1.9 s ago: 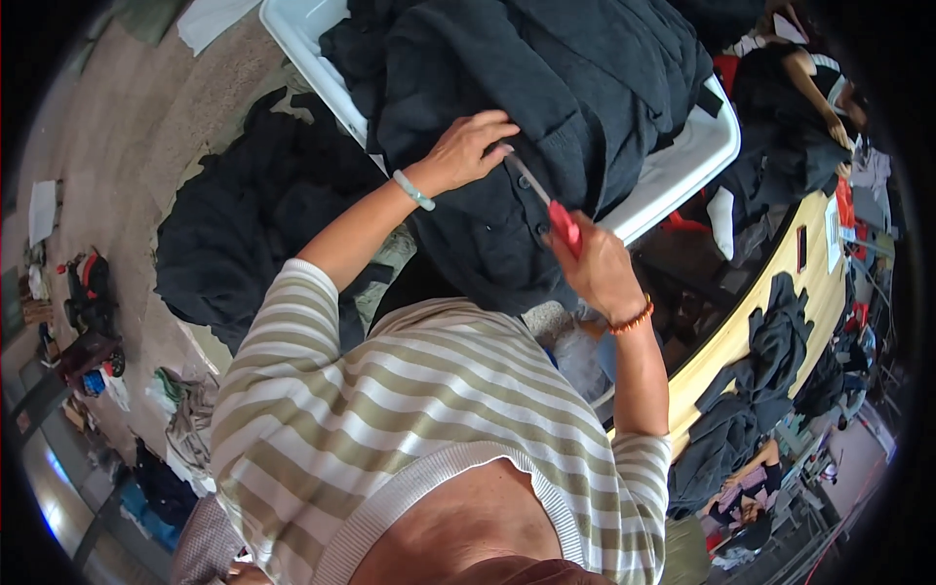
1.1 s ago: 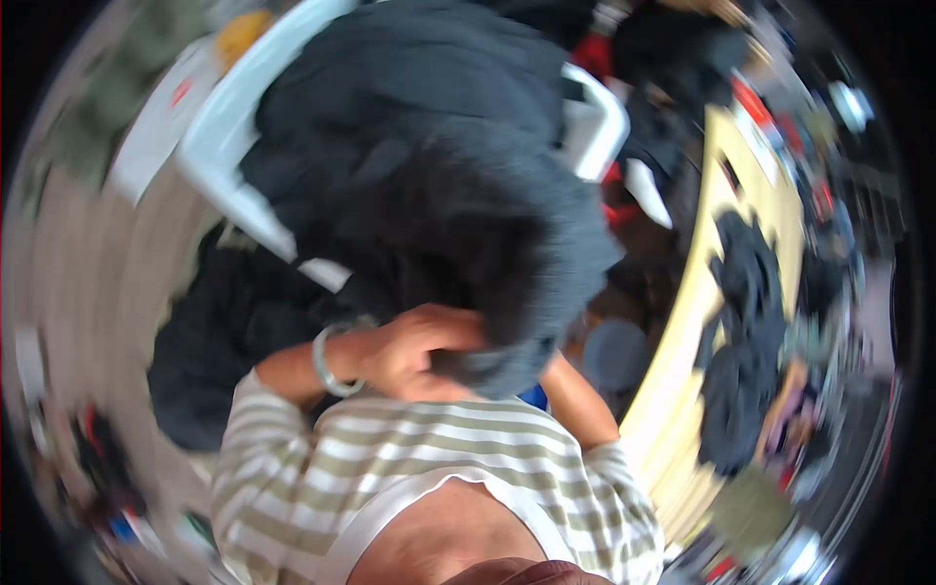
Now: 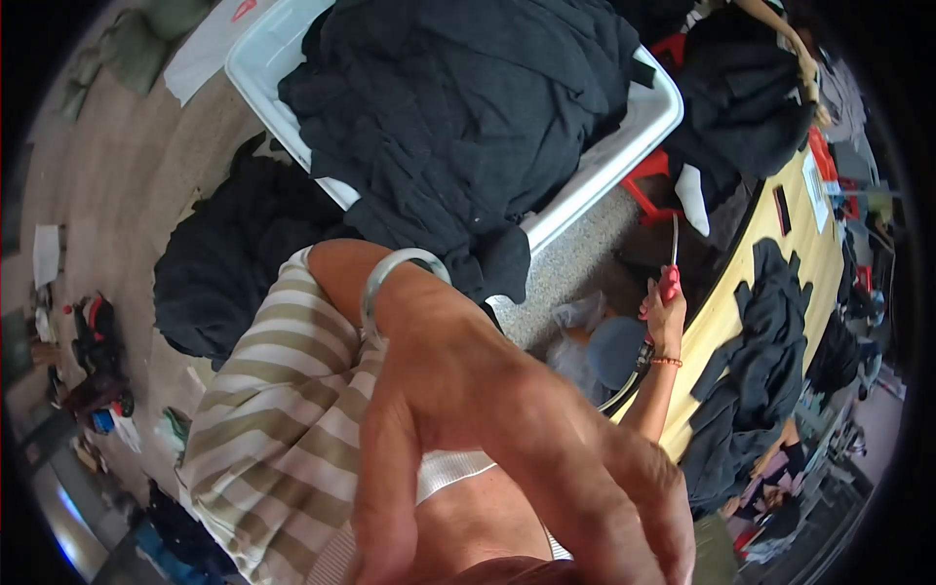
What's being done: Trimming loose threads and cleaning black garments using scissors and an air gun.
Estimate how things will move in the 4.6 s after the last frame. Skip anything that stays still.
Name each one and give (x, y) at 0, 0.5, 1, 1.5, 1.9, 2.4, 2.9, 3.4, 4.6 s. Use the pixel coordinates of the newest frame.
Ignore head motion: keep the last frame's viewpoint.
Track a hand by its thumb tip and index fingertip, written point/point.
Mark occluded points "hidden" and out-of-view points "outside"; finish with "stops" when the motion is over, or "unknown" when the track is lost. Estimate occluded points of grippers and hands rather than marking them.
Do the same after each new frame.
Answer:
red air gun with metal nozzle: (670, 281) (587, 128) (570, 98) (560, 70) (465, 94) (422, 104) (642, 126) (577, 133) (398, 112)
black buttoned cardigan: (468, 110) (468, 110) (495, 75) (468, 137) (472, 148) (469, 151) (461, 162) (453, 152) (417, 194)
left hand: (300, 558)/outside (384, 48)/(380, 32) outside (420, 237)/(443, 230) (349, 150)/(338, 136) (395, 118)/(400, 119) (364, 201)/(348, 201) (316, 96)/(306, 93) (315, 315)/(297, 288)
right hand: (653, 281)/(657, 272) (570, 137)/(580, 112) (551, 106)/(564, 86) (541, 78)/(552, 61) (442, 110)/(453, 79) (400, 132)/(405, 99) (602, 134)/(619, 114) (556, 142)/(561, 129) (383, 147)/(399, 114)

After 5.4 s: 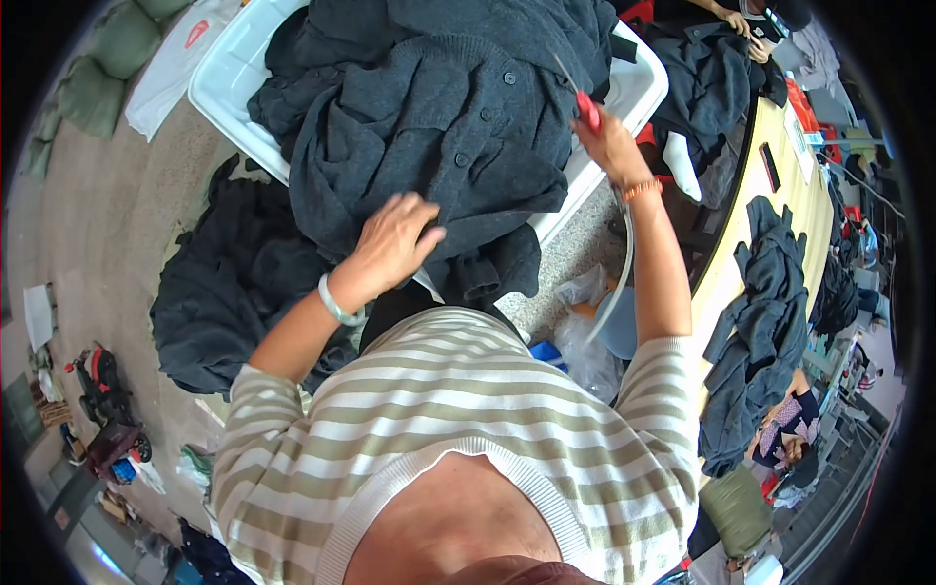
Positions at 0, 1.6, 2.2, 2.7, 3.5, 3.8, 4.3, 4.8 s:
red air gun with metal nozzle: (588, 110) (499, 288) (437, 277) (685, 302) (658, 311) (633, 214) (559, 153) (426, 112)
black buttoned cardigan: (431, 146) (417, 157) (428, 157) (621, 214) (765, 342) hidden hidden hidden
black buttoned cardigan: hidden hidden hidden hidden (426, 112) (426, 112) (426, 112) (394, 132)
left hand: (439, 236)/(433, 212) (401, 268)/(393, 225) (350, 253)/(341, 215) (527, 382)/(583, 321) (537, 318)/(560, 287) (437, 159)/(436, 134) (355, 88)/(333, 81) (360, 106)/(347, 94)
right hand: (569, 120)/(581, 110) (497, 306)/(499, 281) (448, 287)/(452, 272) (676, 287)/(697, 266) (645, 312)/(653, 309) (619, 220)/(632, 199) (544, 165)/(552, 140) (415, 121)/(421, 106)

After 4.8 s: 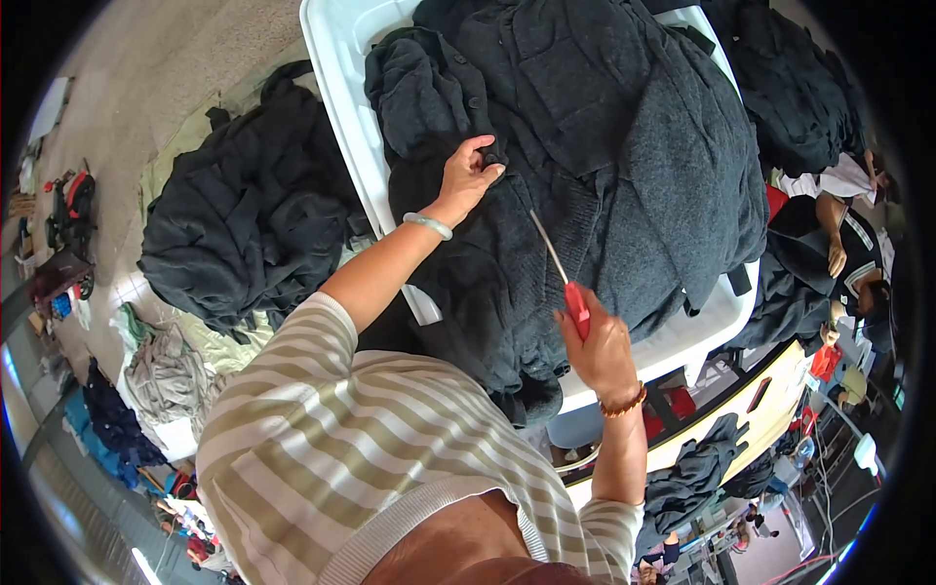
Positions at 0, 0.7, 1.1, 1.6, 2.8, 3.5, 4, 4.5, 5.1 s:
red air gun with metal nozzle: (576, 304) (549, 222) (554, 252) (505, 429) (531, 334) (552, 486) hidden hidden (612, 448)
black buttoned cardigan: (512, 212) (509, 204) (488, 217) (492, 288) (485, 282) (610, 477) (600, 538) (697, 540) (655, 534)
left hand: (502, 170)/(496, 141) (496, 169)/(486, 140) (531, 324)/(532, 237) (499, 233)/(455, 176) (507, 452)/(509, 445) (619, 457)/(658, 439) (628, 576)/(651, 569) (577, 545)/(596, 537) (582, 357)/(592, 330)
right hand: (562, 310)/(575, 283) (537, 237)/(542, 221) (527, 284)/(523, 222) (510, 432)/(498, 416) (509, 359)/(537, 320) (533, 491)/(552, 468) (605, 505)/(624, 502) (648, 527)/(646, 529) (600, 447)/(602, 448)

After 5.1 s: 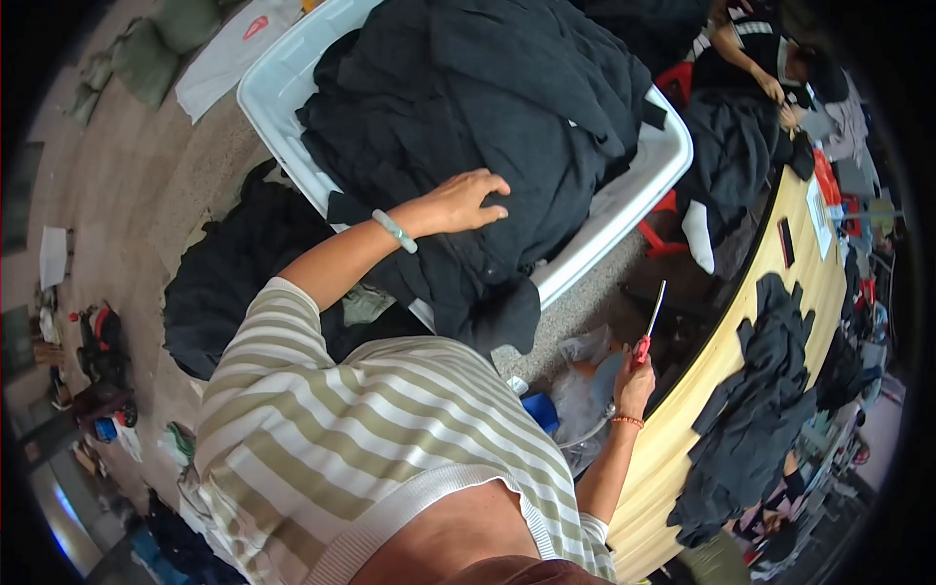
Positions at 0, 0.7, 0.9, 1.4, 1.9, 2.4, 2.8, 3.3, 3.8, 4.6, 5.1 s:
red air gun with metal nozzle: (643, 348) (617, 197) (594, 149) (592, 208) (626, 241) (615, 165) (586, 29) (481, 7) (590, 100) (582, 148) (633, 275)
black buttoned cardigan: (483, 117) (479, 49) (449, 102) (473, 146) (472, 161) (466, 142) (456, 126) (452, 137) (468, 153) (459, 173) (473, 180)
left hand: (503, 214)/(503, 192) (479, 96)/(492, 87) (469, 244)/(486, 234) (424, 227)/(437, 191) (422, 255)/(409, 255) (387, 137)/(376, 118) (368, 87)/(361, 80) (408, 133)/(395, 132) (363, 85)/(368, 96) (391, 206)/(405, 176) (395, 242)/(405, 216)
right hand: (627, 350)/(634, 356) (590, 200)/(598, 220) (566, 159)/(578, 162) (572, 223)/(586, 216) (604, 253)/(606, 250) (600, 184)/(606, 179) (563, 43)/(578, 52) (477, 34)/(506, 23) (574, 126)/(584, 115) (569, 163)/(591, 172) (622, 284)/(641, 280)

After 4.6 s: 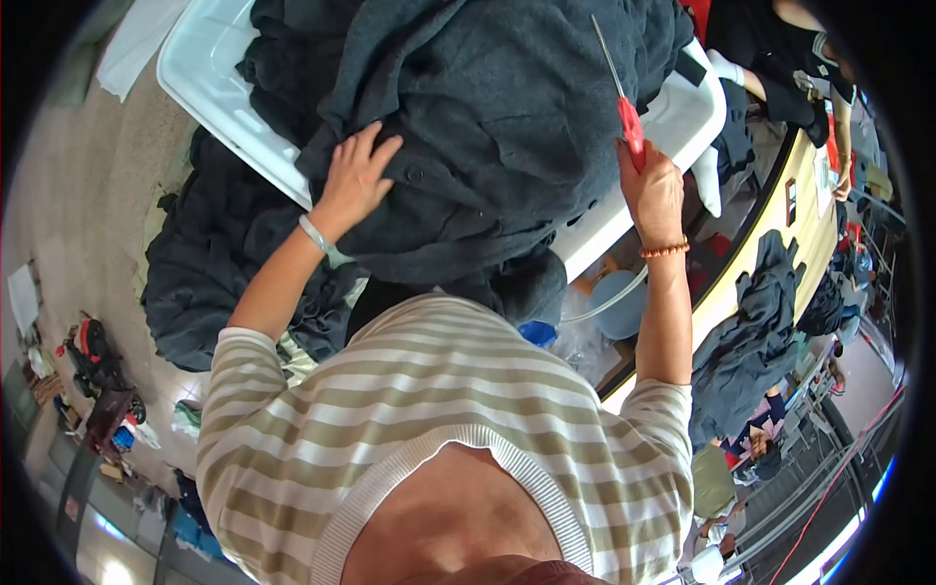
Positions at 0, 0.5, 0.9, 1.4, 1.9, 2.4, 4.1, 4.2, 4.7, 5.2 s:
red air gun with metal nozzle: (630, 127) (660, 259) (610, 326) (544, 308) (554, 276) (563, 319) hidden hidden hidden (691, 326)
black buttoned cardigan: (468, 132) (493, 149) (481, 152) (481, 152) (478, 161) (487, 144) (577, 218) (614, 269) (783, 373) (753, 363)
left hand: (387, 179)/(402, 144) (406, 235)/(416, 206) (543, 212)/(570, 196) (400, 184)/(403, 152) (441, 201)/(441, 172) (493, 167)/(486, 151) (512, 390)/(540, 343) (532, 358)/(556, 308) (606, 385)/(623, 373) (593, 341)/(603, 320)
right hand: (616, 145)/(636, 156) (648, 268)/(666, 264) (605, 337)/(612, 331) (545, 327)/(551, 311) (548, 297)/(559, 282) (555, 335)/(566, 322) (542, 272)/(558, 237) (590, 283)/(606, 257) (777, 425)/(780, 426) (681, 332)/(687, 326)

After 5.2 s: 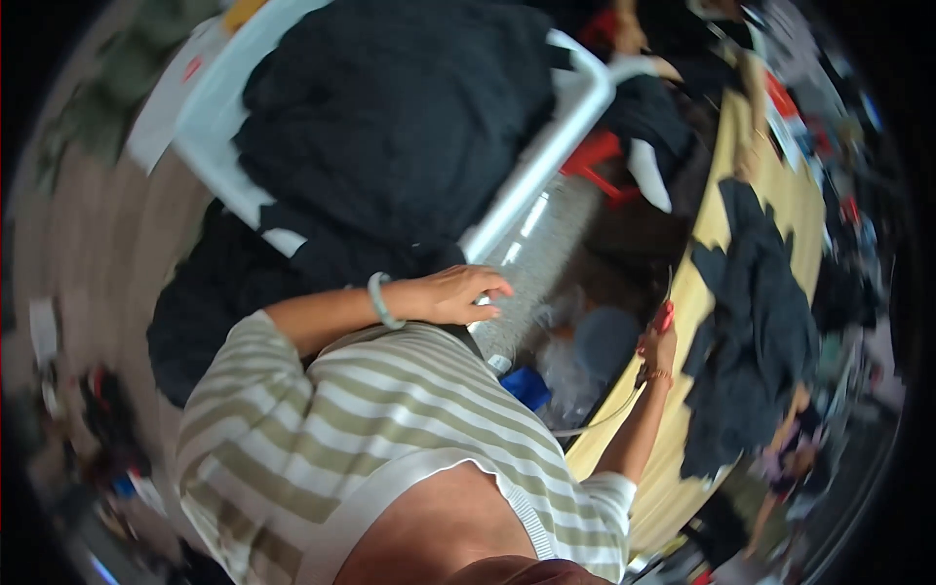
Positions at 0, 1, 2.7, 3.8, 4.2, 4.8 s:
red air gun with metal nozzle: (665, 316) (524, 143) (458, 98) (397, 55) (526, 82) (539, 179)
black buttoned cardigan: (395, 124) (338, 70) (336, 96) (357, 116) (399, 97) (376, 126)
left hand: (496, 315)/(508, 295) (380, 124)/(381, 114) (348, 197)/(348, 192) (327, 163)/(311, 149) (381, 181)/(373, 160) (461, 132)/(479, 103)
right hand: (655, 326)/(662, 318) (507, 153)/(522, 157) (440, 121)/(455, 109) (400, 87)/(415, 70) (519, 107)/(530, 119) (529, 191)/(550, 185)

